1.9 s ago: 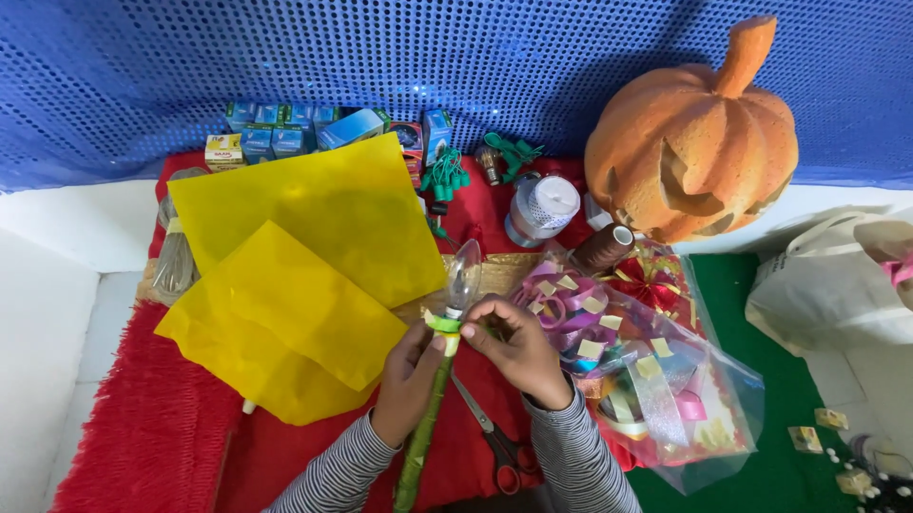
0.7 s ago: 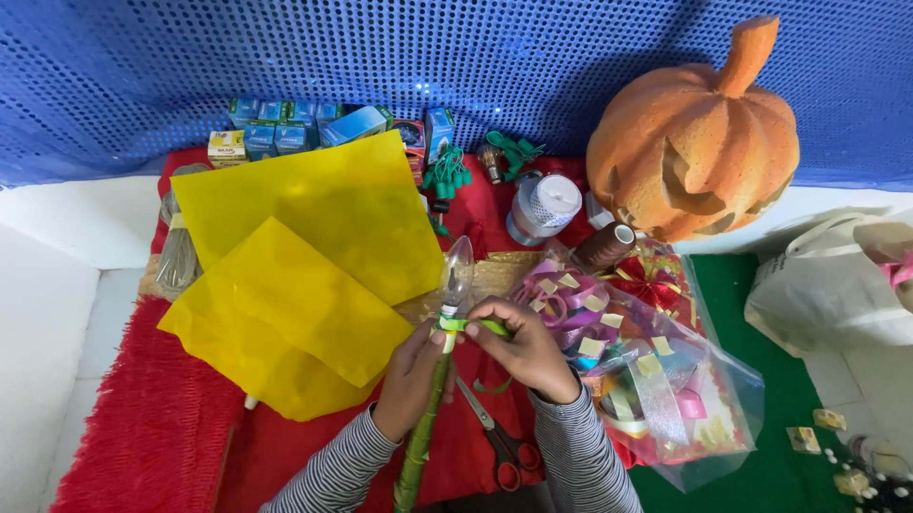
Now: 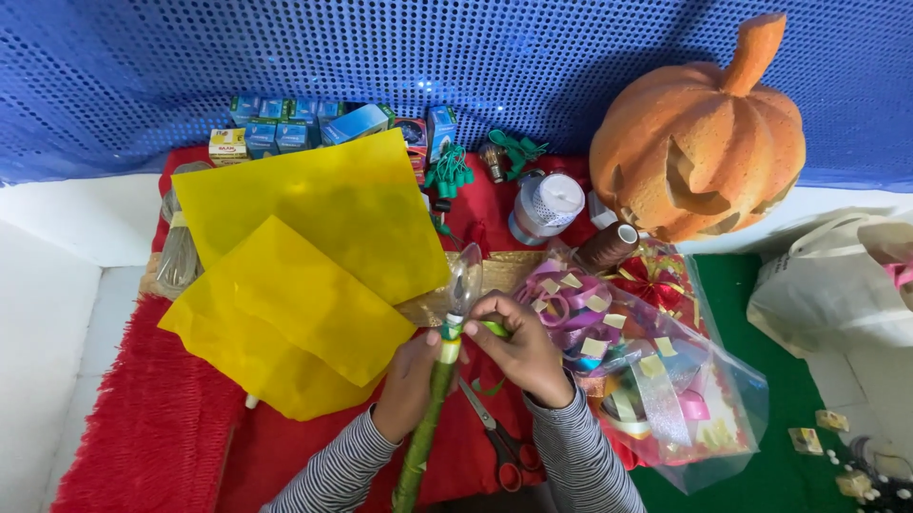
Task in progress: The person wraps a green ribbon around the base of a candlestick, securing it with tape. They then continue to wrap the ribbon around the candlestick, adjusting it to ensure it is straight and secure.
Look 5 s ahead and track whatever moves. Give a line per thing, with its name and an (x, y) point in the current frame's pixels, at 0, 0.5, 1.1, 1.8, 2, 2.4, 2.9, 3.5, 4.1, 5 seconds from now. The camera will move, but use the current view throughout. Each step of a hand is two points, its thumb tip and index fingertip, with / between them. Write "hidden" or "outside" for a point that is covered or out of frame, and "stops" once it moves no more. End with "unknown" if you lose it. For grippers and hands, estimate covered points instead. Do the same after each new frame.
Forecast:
light green ribbon: (474, 329) (470, 336) (468, 336) (463, 336) (460, 337) (458, 338) (448, 340) (451, 349) (450, 349) (461, 341)
left hand: (435, 332)/(465, 369) (440, 337)/(450, 372) (435, 330)/(454, 375) (427, 323)/(461, 368) (432, 318)/(456, 361) (437, 323)/(456, 368) (433, 327)/(446, 375) (439, 322)/(444, 380) (443, 331)/(454, 372) (473, 359)/(458, 348)
right hand: (467, 323)/(469, 325) (456, 332)/(459, 335) (456, 334)/(458, 336) (456, 331)/(457, 339) (455, 334)/(452, 339) (455, 336)/(454, 341) (459, 331)/(458, 340) (466, 346)/(448, 326) (452, 347)/(443, 333) (466, 338)/(457, 324)

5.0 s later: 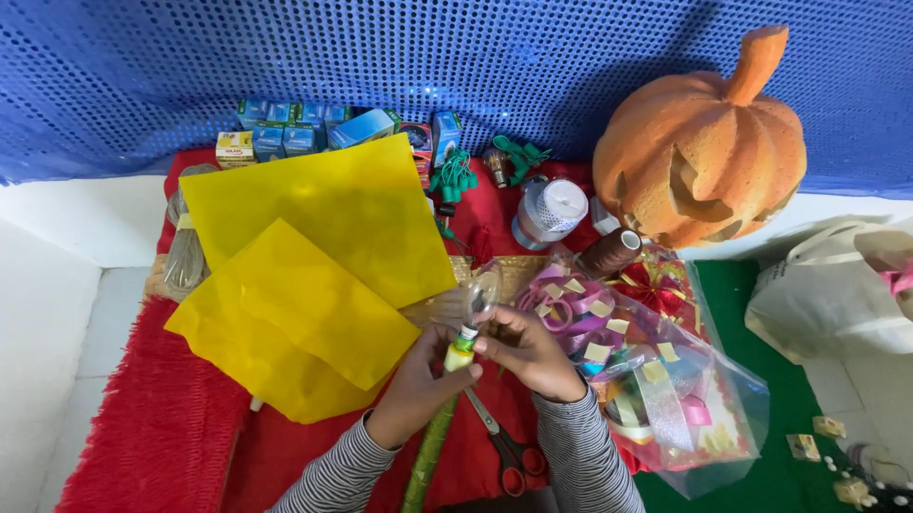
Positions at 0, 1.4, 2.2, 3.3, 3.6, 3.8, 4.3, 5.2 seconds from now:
green-wrapped candlestick with clear bulb: (449, 390) (457, 378) (450, 374) (446, 379) (444, 377) (447, 376) (449, 371) (441, 371)
light green ribbon: (468, 345) (478, 328) (474, 325) stops
left hand: (479, 363)/(464, 352) (462, 343)/(478, 326) (443, 332)/(454, 299) (473, 357)/(453, 309) (471, 349)/(458, 334) (464, 341)/(467, 330) (459, 334)/(475, 325) (442, 323)/(472, 330)
right hand: (473, 342)/(464, 329) (484, 327)/(484, 324) (476, 329)/(475, 325) (478, 327)/(476, 334) (478, 326)/(476, 331) stops

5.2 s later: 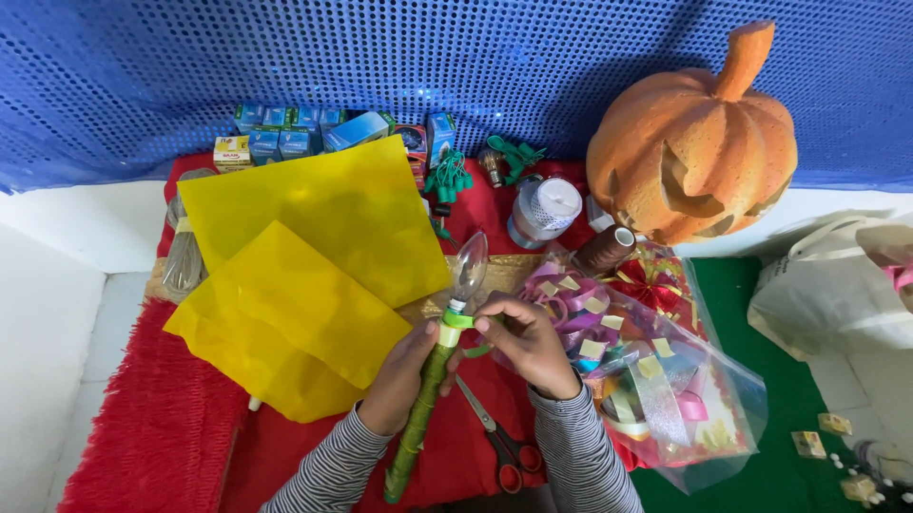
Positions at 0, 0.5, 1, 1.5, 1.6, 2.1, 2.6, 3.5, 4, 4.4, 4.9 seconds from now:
left hand: (436, 321)/(466, 328) (441, 323)/(463, 354) (443, 327)/(457, 361) (432, 330)/(461, 362) (436, 329)/(474, 350) (455, 345)/(472, 317) (461, 367)/(466, 315) (452, 356)/(473, 327) (446, 354)/(458, 331) (451, 353)/(460, 328) (450, 348)/(448, 308)
right hand: (476, 321)/(472, 323) (468, 329)/(461, 331) (463, 336)/(460, 332) (461, 337)/(458, 337) (462, 336)/(460, 335) (465, 333)/(462, 332) (464, 333)/(463, 332) (460, 336)/(459, 338) (464, 329)/(463, 330) (468, 325)/(472, 328) (469, 324)/(471, 327)

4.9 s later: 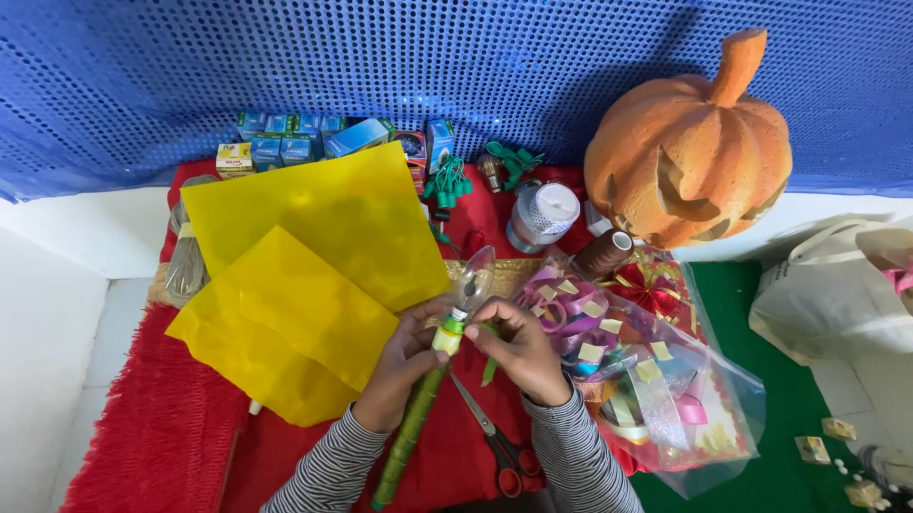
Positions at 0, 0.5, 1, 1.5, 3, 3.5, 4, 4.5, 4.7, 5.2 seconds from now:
left hand: (449, 351)/(447, 312) (443, 339)/(439, 307) (439, 341)/(441, 322) (460, 348)/(455, 332) (448, 332)/(462, 328) (446, 335)/(451, 313) (448, 337)/(453, 319) (443, 333)/(445, 320) (441, 332)/(442, 318) (440, 330)/(435, 331)

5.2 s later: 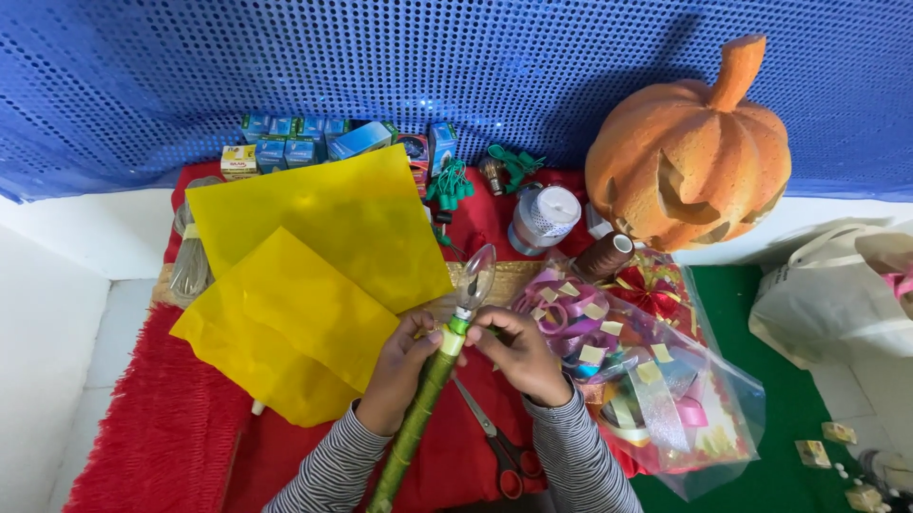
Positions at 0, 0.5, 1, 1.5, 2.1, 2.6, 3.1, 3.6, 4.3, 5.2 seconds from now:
green-wrapped candlestick with clear bulb: (437, 379) (435, 383) (436, 380) (435, 381) (429, 385) (424, 379) (418, 373) stops
light green ribbon: (461, 326) (458, 330) (457, 326) (458, 327) (453, 334) (454, 322) (460, 307) (458, 303) (465, 300) (432, 309)
left hand: (442, 331)/(437, 332) (459, 347)/(450, 322) (454, 335)/(459, 328) (447, 327)/(466, 332) (445, 325)/(458, 342) (433, 318)/(453, 324) (421, 312)/(436, 322) (409, 305)/(428, 315) stops
right hand: (467, 329)/(466, 340) (462, 329)/(463, 342) (463, 326)/(462, 341) (461, 327)/(463, 345) (451, 332)/(453, 348) (470, 315)/(467, 323) (495, 295)/(493, 298) (507, 293)/(510, 289) (522, 287)/(524, 288) (520, 292)/(527, 260)

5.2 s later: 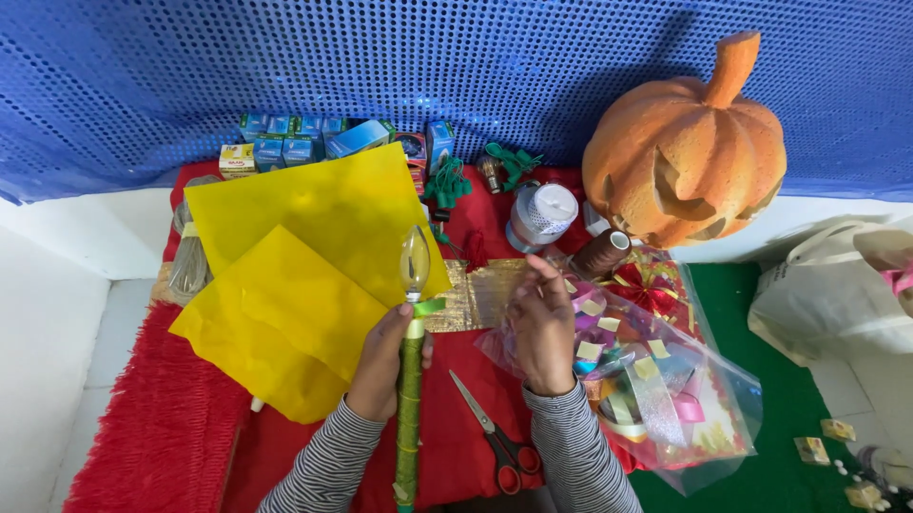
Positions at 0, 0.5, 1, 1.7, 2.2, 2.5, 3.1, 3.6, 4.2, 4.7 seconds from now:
green-wrapped candlestick with clear bulb: (411, 369) (425, 380) (426, 379) (422, 380) (423, 383) (421, 384) (423, 383) (422, 384) (425, 385) (437, 378)
light green ribbon: (429, 306) (453, 324) (446, 324) (444, 324) (444, 327) (440, 332) (443, 332) (439, 332) (441, 334) (456, 319)
left hand: (408, 301)/(431, 311) (437, 316)/(446, 329) (430, 315)/(455, 330) (431, 315)/(445, 326) (437, 329)/(451, 317) (437, 333)/(452, 324) (431, 322)/(454, 325) (430, 326)/(452, 325) (435, 328)/(458, 327) (457, 344)/(457, 317)
right hand: (517, 289)/(524, 257) (472, 304)/(454, 289) (457, 318)/(455, 324) (460, 324)/(447, 316) (459, 324)/(455, 328) (452, 329)/(445, 330) (454, 327)/(450, 327) (450, 333)/(449, 332) (447, 334)/(440, 331) (462, 321)/(455, 316)

